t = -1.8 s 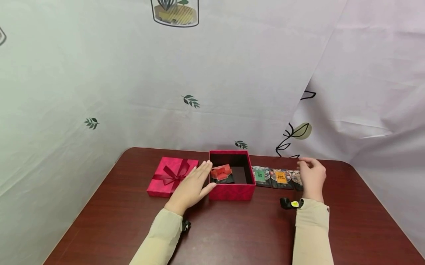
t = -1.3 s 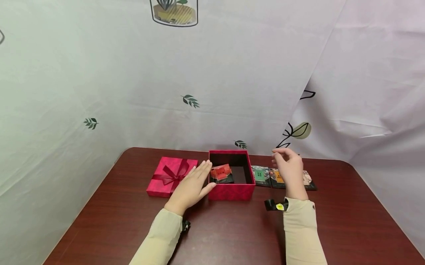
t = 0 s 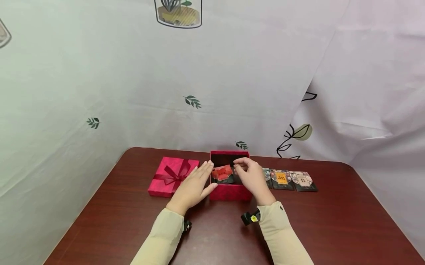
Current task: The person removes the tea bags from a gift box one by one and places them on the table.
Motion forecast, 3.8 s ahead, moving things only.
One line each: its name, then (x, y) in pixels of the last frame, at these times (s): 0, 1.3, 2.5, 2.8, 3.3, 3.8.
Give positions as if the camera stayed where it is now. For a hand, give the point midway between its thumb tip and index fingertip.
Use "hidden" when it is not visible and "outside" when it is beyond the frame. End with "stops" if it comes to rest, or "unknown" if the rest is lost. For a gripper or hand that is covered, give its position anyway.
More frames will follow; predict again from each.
right hand: (232, 165) (226, 174) (226, 172) stops

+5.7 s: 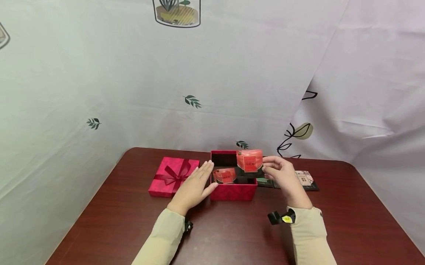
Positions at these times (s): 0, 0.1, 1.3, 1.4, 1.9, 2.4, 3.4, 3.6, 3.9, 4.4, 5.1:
red and black tea bag: (250, 163) (252, 163) (274, 181) (272, 183) (269, 189) (268, 194) stops
right hand: (261, 166) (265, 166) (280, 181) (279, 183) (272, 191) (273, 198) (267, 178) (262, 172) (254, 167) (241, 169) (231, 170)

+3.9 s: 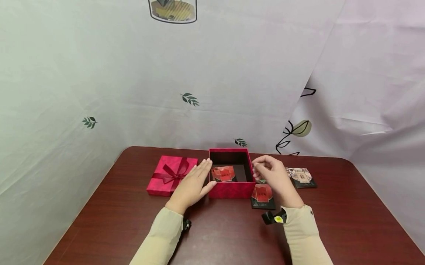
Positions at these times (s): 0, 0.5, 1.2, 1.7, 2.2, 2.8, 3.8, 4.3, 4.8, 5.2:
red and black tea bag: (224, 174) (224, 174) (224, 174) (224, 174) (222, 174) (221, 174) (219, 171) (220, 167) (222, 163) (233, 160)
right hand: (252, 165) (239, 167) (229, 168) (229, 172) (232, 173) (225, 170) (223, 171) (224, 165) (228, 160) (241, 160)

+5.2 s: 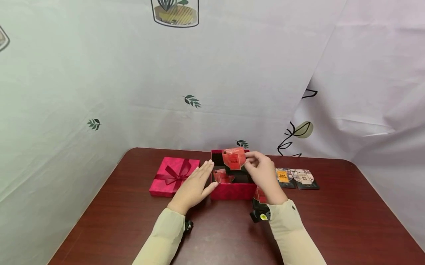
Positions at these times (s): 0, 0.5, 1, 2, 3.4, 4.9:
red and black tea bag: (234, 160) (250, 166) (267, 172) (287, 189) (288, 199) (289, 197)
right hand: (243, 161) (261, 166) (279, 172) (297, 187) (301, 196) (241, 167)

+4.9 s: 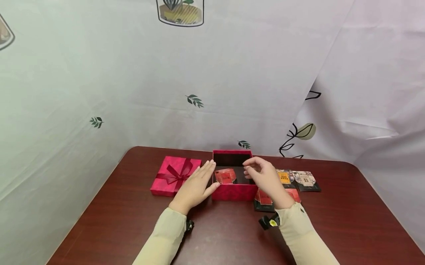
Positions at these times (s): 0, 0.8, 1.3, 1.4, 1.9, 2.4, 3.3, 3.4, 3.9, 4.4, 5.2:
red and black tea bag: (226, 177) (226, 177) (224, 177) (224, 177) (224, 177) (223, 177) (223, 174) (223, 174) (227, 169) (235, 167) (270, 174)
right hand: (243, 168) (230, 167) (230, 174) (230, 175) (228, 175) (228, 171) (228, 169) (227, 168) (229, 161) (241, 160) (280, 167)

